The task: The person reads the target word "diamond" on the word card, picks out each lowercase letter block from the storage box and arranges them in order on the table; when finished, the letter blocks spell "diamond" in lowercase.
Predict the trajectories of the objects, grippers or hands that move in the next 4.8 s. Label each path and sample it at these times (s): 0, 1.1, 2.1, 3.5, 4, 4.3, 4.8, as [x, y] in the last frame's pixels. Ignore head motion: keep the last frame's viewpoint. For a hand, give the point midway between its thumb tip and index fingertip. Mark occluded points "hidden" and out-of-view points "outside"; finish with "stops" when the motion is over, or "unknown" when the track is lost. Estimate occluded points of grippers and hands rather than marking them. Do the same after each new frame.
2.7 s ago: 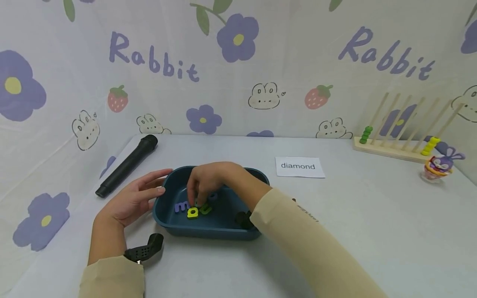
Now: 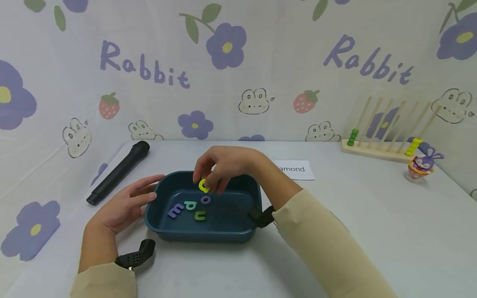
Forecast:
yellow letter a block: [204, 185] [234, 183] [261, 181] [296, 189] [295, 200] stops
right hand: [209, 183] [235, 179] [261, 180] [292, 188] [292, 198] stops

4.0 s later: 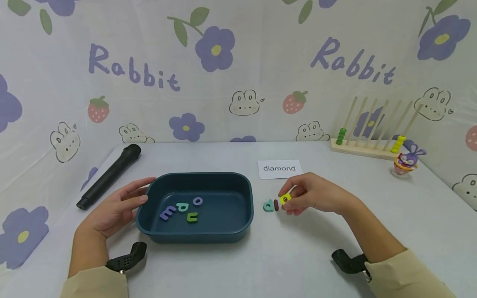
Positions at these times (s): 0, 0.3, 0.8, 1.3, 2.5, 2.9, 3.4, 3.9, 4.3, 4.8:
right hand: [282, 197] [282, 200] [283, 201] [283, 199] [283, 201] [282, 201] [281, 192] [267, 180] [252, 176] [232, 173]

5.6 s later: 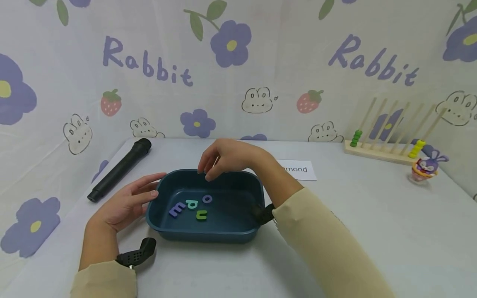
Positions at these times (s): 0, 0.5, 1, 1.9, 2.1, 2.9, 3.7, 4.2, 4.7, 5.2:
purple letter m block: [177, 209] [177, 209] [177, 209] [177, 209] [177, 209] [178, 211] [177, 208] [178, 196] [184, 188] [184, 180]
right hand: [211, 173] [201, 180] [192, 189] [189, 200] [189, 200] [192, 205] [191, 202] [193, 191] [197, 184] [199, 177]

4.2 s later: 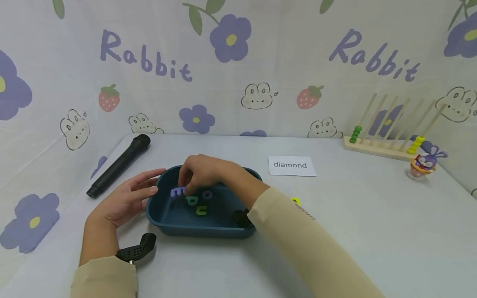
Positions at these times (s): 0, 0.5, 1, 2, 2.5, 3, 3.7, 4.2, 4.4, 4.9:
purple letter m block: [178, 192] [183, 184] [184, 176] [227, 166] [255, 167] [283, 169] [305, 179] [311, 186] [311, 188] [311, 194]
right hand: [193, 187] [197, 180] [199, 174] [238, 164] [263, 167] [288, 169] [308, 178] [312, 185] [312, 186] [312, 190]

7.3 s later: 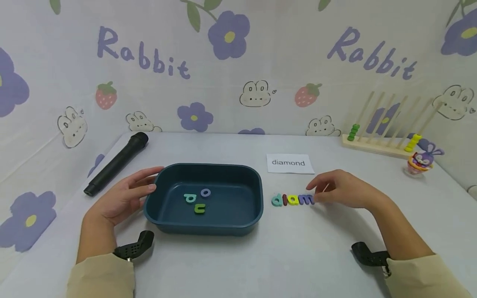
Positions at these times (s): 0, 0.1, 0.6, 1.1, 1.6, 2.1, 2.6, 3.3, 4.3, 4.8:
right hand: [308, 191] [305, 188] [297, 175] [279, 162] [261, 157] [241, 157] [224, 161] [210, 175] [212, 191] [212, 196]

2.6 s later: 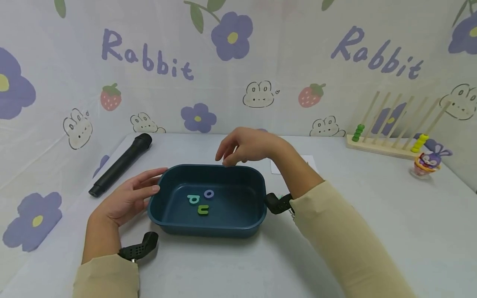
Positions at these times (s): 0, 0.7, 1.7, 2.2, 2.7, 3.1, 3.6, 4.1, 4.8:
purple letter o block: [209, 194] [209, 194] [209, 194] [207, 201] [208, 201] [207, 200] [208, 190] [217, 181] [243, 167]
right hand: [227, 161] [213, 176] [215, 191] [215, 197] [217, 198] [214, 198] [216, 188] [225, 181] [247, 167]

